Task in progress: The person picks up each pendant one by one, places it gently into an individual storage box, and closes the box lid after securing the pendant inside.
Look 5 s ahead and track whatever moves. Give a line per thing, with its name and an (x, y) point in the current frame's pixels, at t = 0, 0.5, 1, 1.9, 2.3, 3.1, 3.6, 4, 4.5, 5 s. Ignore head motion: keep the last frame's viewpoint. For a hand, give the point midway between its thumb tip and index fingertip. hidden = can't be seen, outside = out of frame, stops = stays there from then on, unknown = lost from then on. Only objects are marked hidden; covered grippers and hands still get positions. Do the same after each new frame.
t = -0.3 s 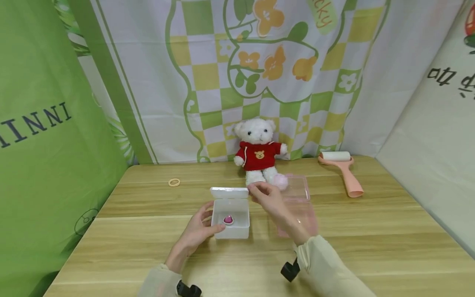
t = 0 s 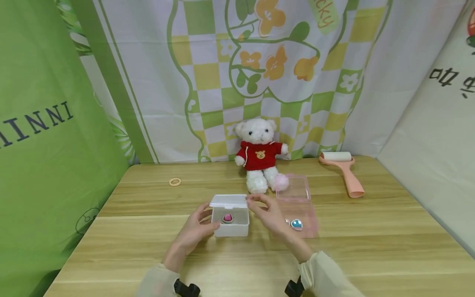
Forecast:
left hand: (220, 211) (219, 208) (222, 211) (223, 211) (219, 197) (286, 205) (287, 214) (287, 214) (285, 214) (282, 212)
right hand: (250, 200) (253, 209) (251, 210) (249, 211) (256, 205) (307, 180) (312, 185) (310, 185) (311, 184) (313, 182)

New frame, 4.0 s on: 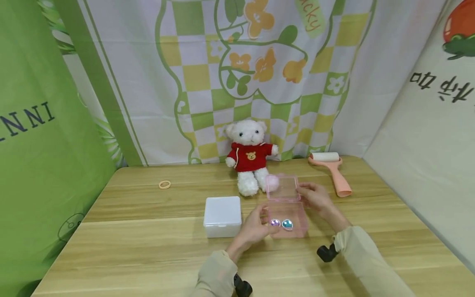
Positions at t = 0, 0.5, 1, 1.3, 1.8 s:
left hand: (277, 215) (275, 214) (273, 213) (273, 212) (269, 199)
right hand: (299, 186) (301, 184) (302, 182) (304, 182) (303, 201)

